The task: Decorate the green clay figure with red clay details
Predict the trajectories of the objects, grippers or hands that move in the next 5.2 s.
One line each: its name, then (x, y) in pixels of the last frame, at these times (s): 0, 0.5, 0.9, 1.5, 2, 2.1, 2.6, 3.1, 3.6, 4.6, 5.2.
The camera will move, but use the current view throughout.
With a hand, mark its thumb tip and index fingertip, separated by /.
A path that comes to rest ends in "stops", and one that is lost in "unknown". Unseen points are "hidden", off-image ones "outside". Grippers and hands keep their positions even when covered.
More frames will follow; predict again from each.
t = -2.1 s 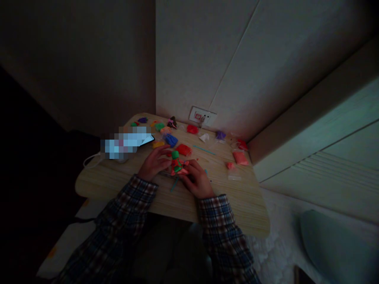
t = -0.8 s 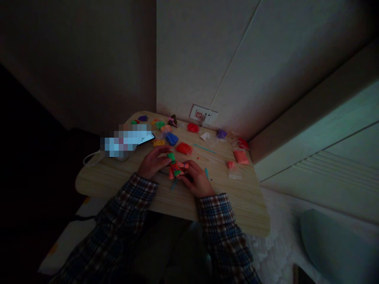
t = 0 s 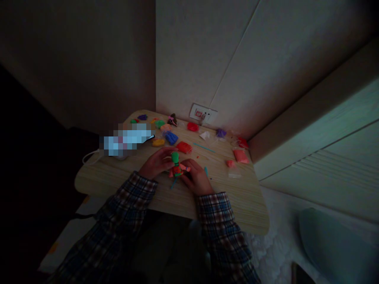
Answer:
green and red clay figure: (177, 166) (167, 153) (172, 159) (176, 161) (171, 155) (167, 152) (159, 149) (159, 148) (145, 145) (165, 151) (167, 161)
small red clay piece: hidden (171, 151) (171, 151) (171, 151) (171, 151) (171, 151) (171, 151) (171, 151) (171, 151) (189, 152) (182, 148)
left hand: (175, 164)/(175, 151) (168, 154)/(163, 143) (177, 165)/(174, 151) (176, 166)/(177, 153) (173, 159)/(170, 148) (168, 153)/(165, 145) (158, 146)/(160, 142) (154, 145)/(158, 143) (143, 141)/(145, 136) (162, 152)/(161, 143) (165, 156)/(173, 156)
right hand: (177, 173)/(176, 169) (184, 169)/(180, 157) (184, 169)/(179, 161) (185, 169)/(179, 163) (186, 168)/(179, 162) (186, 168)/(179, 162) (186, 169)/(179, 162) (188, 162)/(186, 159) (178, 157)/(179, 152) (187, 154)/(188, 157) (184, 155)/(181, 156)

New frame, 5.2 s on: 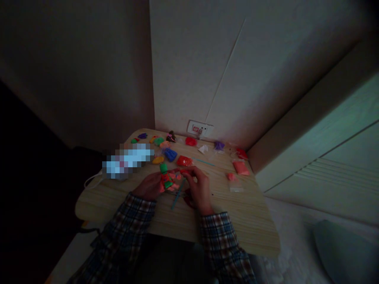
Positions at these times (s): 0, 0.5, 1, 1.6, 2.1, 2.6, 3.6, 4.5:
green and red clay figure: (168, 179) (170, 180) (171, 182) (172, 173) (167, 172) stops
small red clay piece: (179, 171) (178, 172) (178, 172) (188, 167) (188, 169) (180, 174) (176, 175) (174, 177)
left hand: (165, 174)/(173, 173) (167, 177)/(175, 174) (169, 178)/(176, 173) (168, 170)/(166, 164) (163, 170)/(161, 164) (160, 170)/(162, 168) (173, 177)/(174, 172) (170, 177)/(173, 178)
right hand: (184, 171)/(181, 173) (182, 173)/(181, 170) (181, 171)/(180, 172) (187, 168)/(187, 167) (186, 168)/(186, 167) (180, 171)/(180, 169) (176, 173)/(177, 173) (173, 178)/(173, 178)

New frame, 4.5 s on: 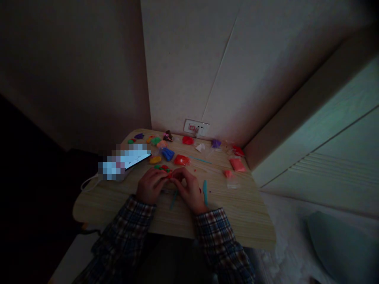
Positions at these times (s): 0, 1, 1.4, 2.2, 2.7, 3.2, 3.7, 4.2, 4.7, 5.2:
small red clay piece: (170, 176) (166, 174) (155, 179) (159, 173) (156, 171) (158, 168) (147, 174) (153, 169) (151, 168) (157, 172)
left hand: (168, 176)/(170, 177) (164, 173)/(167, 170) (153, 169)/(156, 179) (159, 169)/(159, 166) (154, 166)/(155, 164) (160, 169)/(161, 163) (149, 166)/(150, 159) (153, 165)/(159, 167) (157, 167)/(158, 166) (166, 172)/(161, 168)

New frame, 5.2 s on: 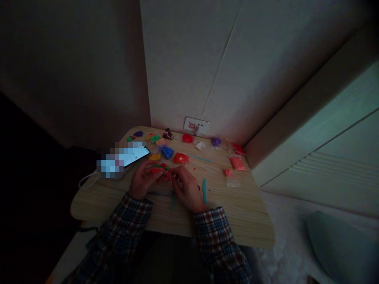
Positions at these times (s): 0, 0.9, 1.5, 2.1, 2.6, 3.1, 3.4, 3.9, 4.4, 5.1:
small red clay piece: (156, 170) (167, 173) (171, 177) (169, 175) (169, 176) stops
left hand: (165, 171)/(160, 166) (169, 173)/(166, 172) (172, 178)/(169, 176) (172, 180)/(170, 177) (171, 181)/(171, 179) stops

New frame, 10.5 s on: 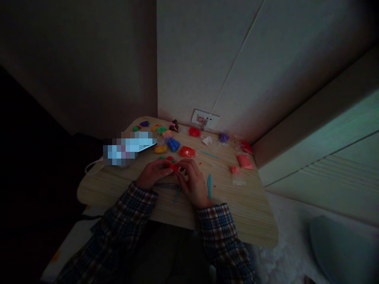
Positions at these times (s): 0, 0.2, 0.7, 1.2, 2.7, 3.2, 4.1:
small red clay piece: (175, 167) (176, 166) (183, 160) (181, 161) (177, 168) stops
left hand: (175, 169)/(174, 167) (167, 161)/(168, 161) (171, 167)/(175, 157) (168, 165)/(174, 160) (175, 169)/(177, 161) (175, 169)/(177, 160) (173, 170)/(176, 157)
right hand: (176, 172)/(173, 167) (179, 170)/(176, 165) (185, 164)/(183, 160) (183, 165)/(180, 161) (181, 166)/(181, 165) (180, 166)/(180, 166) (178, 167)/(181, 159)

